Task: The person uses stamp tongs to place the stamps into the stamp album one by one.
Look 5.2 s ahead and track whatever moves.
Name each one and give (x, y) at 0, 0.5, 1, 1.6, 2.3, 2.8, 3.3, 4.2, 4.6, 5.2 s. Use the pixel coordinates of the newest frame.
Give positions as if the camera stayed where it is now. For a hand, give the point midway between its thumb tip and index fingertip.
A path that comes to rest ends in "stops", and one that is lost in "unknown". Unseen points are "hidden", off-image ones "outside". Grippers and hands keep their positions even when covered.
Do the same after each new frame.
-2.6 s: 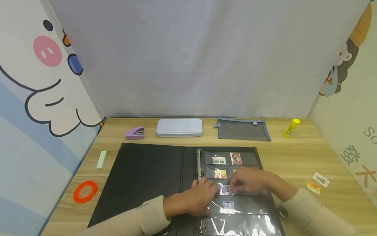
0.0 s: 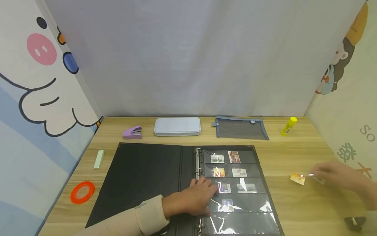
metal stamp tongs: (309, 175) (274, 172) (254, 182) (255, 195) (260, 181) (293, 165) (322, 170) (326, 175) (309, 169) (264, 174)
orange-yellow stamp: (297, 178) (264, 177) (248, 190) (250, 206) stops
white stamp with gray picture: (319, 179) (319, 179) (319, 179) (319, 179) (319, 179) (319, 179) (319, 179) (316, 179) (300, 173) (258, 182)
left hand: (210, 200) (210, 200) (210, 200) (210, 200) (211, 199) (215, 208) (216, 220) (212, 218) stops
right hand: (302, 171) (269, 168) (251, 176) (251, 186) (257, 175) (288, 161) (314, 166) (319, 170) (302, 165) (261, 169)

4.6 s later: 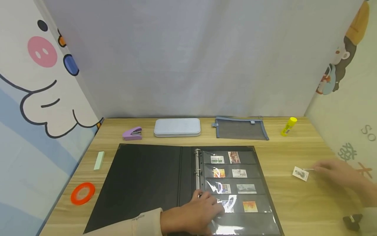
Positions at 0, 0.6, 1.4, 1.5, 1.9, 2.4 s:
metal stamp tongs: (310, 169) (264, 174) (239, 200) (238, 204) (240, 213) hidden
white stamp with gray picture: (300, 174) (258, 182) (234, 212) (235, 217) (238, 226) (237, 227)
right hand: (302, 166) (261, 169) (237, 192) (237, 195) (237, 202) unknown

